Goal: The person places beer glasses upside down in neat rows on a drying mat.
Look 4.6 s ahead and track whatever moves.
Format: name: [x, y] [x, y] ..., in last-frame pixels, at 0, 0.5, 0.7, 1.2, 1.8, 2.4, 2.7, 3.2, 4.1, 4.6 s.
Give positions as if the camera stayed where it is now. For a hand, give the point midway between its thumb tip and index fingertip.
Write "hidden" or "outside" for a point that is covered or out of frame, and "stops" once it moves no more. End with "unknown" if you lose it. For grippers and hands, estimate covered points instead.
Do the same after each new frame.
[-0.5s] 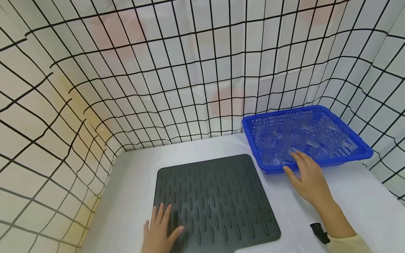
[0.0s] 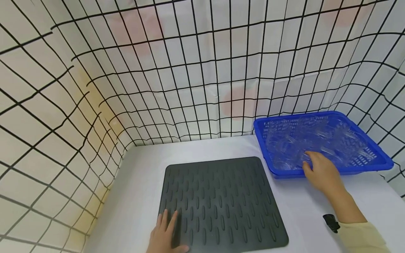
clear beer glass with handle: [285, 153] [285, 153] [285, 153] [284, 153] [287, 153] [289, 149] [290, 145] [287, 145] [269, 152] [255, 161]
right hand: [306, 157] [302, 156] [301, 159] [298, 159] [300, 157] [304, 152] [307, 148] [305, 150] [289, 159] [275, 166]

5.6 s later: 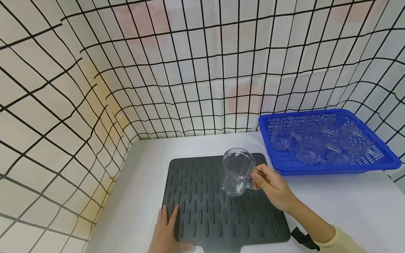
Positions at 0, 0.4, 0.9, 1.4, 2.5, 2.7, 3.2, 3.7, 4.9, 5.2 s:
clear beer glass with handle: [237, 171] [233, 175] [232, 177] [226, 185] [225, 199] [224, 199] [224, 199] [226, 193] stops
left hand: [189, 223] [203, 196] [223, 183] [224, 179] [226, 177] [224, 177] [222, 177] [231, 186] [231, 190] [231, 190]
right hand: [256, 176] [252, 179] [249, 182] [246, 189] [245, 205] [245, 202] [249, 186] [251, 179] [246, 178] [246, 182]

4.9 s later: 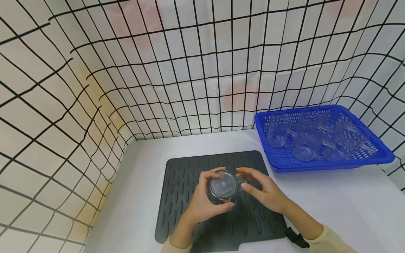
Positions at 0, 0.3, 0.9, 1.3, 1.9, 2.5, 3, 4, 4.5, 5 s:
clear beer glass with handle: [223, 189] [223, 190] [222, 190] [213, 189] [199, 181] [189, 169] [186, 162] [181, 158] stops
left hand: [228, 189] [227, 189] [224, 183] [213, 182] [198, 174] [189, 163] [185, 155] [180, 151] stops
right hand: [243, 177] [242, 181] [241, 182] [231, 183] [215, 176] [205, 166] [201, 157] [195, 153] [195, 152] [199, 154]

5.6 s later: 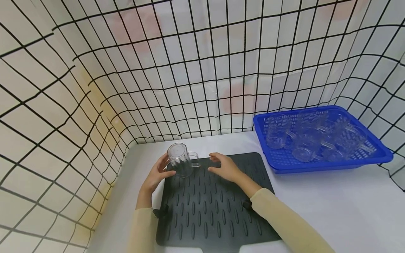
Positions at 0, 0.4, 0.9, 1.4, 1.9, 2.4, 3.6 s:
left hand: [176, 162] [172, 173] [174, 192] [179, 202] [183, 214] [185, 220] [185, 221]
right hand: [211, 161] [225, 166] [243, 169] [254, 169] [280, 161] [316, 148] [331, 140]

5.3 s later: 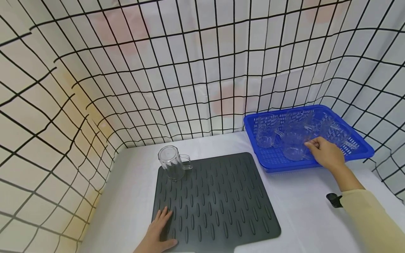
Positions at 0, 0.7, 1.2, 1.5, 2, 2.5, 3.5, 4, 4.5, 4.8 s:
clear beer glass with handle: [295, 141] [299, 143] [303, 144] [300, 142] [301, 137] [303, 132] [297, 130] [282, 132] [266, 134] [255, 138]
right hand: [310, 144] [313, 143] [317, 140] [314, 139] [316, 136] [318, 133] [312, 131] [296, 133] [283, 136] [272, 140]

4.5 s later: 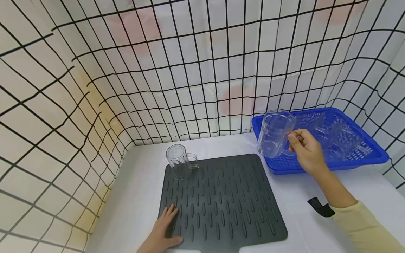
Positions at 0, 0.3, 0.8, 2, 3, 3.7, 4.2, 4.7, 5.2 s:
clear beer glass with handle: [275, 134] [263, 138] [247, 147] [221, 166] [219, 171] [216, 180] [215, 188] [218, 202] [219, 206]
right hand: [291, 137] [280, 141] [265, 149] [240, 168] [236, 173] [234, 181] [235, 188] [237, 201] [239, 203]

